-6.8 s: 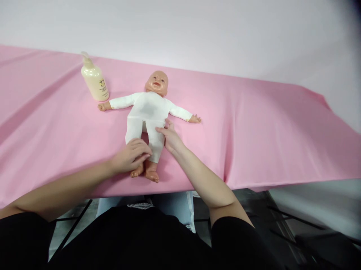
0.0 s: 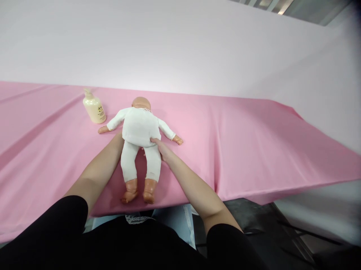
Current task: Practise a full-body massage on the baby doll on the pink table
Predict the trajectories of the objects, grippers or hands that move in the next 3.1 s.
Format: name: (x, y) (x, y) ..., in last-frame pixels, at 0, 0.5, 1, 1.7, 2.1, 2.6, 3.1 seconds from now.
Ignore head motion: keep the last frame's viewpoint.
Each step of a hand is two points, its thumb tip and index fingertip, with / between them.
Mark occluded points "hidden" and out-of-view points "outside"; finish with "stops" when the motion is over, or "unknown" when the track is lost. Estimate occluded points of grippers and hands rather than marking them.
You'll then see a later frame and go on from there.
right hand: (150, 139)/(144, 142) (152, 140)/(158, 126) (150, 142)/(155, 129) stops

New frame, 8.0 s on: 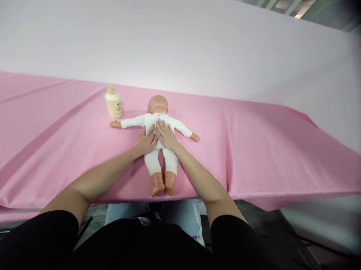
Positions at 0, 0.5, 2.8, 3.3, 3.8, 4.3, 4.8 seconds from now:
right hand: (155, 132)/(156, 122) (160, 128)/(168, 120) unknown

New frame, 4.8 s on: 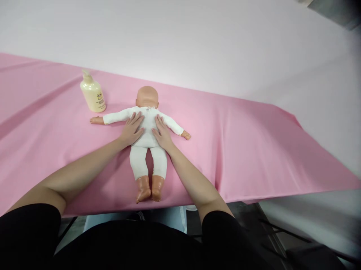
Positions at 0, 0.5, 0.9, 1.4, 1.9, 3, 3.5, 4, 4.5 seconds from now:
left hand: (144, 128)/(144, 116) (146, 130)/(146, 117) (143, 127)/(147, 119) (143, 128)/(147, 119) (144, 129)/(147, 118) (147, 134)/(149, 122) (145, 134)/(146, 135) (144, 130)/(146, 130) (142, 127)/(146, 124)
right hand: (151, 128)/(154, 116) (148, 136)/(144, 128) (148, 133)/(143, 132) (152, 128)/(153, 116) (148, 133)/(146, 121) (149, 134)/(149, 119) (149, 135)/(150, 135) (152, 128)/(151, 128) (153, 126)/(152, 122)

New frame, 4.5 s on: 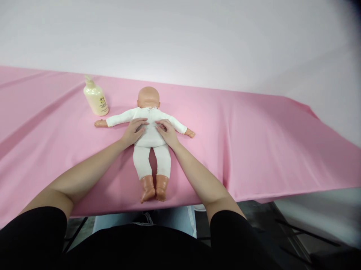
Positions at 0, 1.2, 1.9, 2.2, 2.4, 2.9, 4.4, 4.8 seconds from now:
left hand: (144, 128)/(148, 125) (149, 135)/(150, 135) (145, 129)/(149, 129) (144, 128)/(149, 120) (144, 128)/(146, 116) (144, 127)/(146, 119) (143, 126)/(146, 119) (144, 126)/(142, 114)
right hand: (156, 126)/(154, 122) (151, 133)/(153, 134) (155, 127)/(153, 125) (154, 128)/(154, 119) (154, 130)/(155, 116) (154, 131)/(155, 119) (155, 130)/(154, 119) (155, 129)/(158, 114)

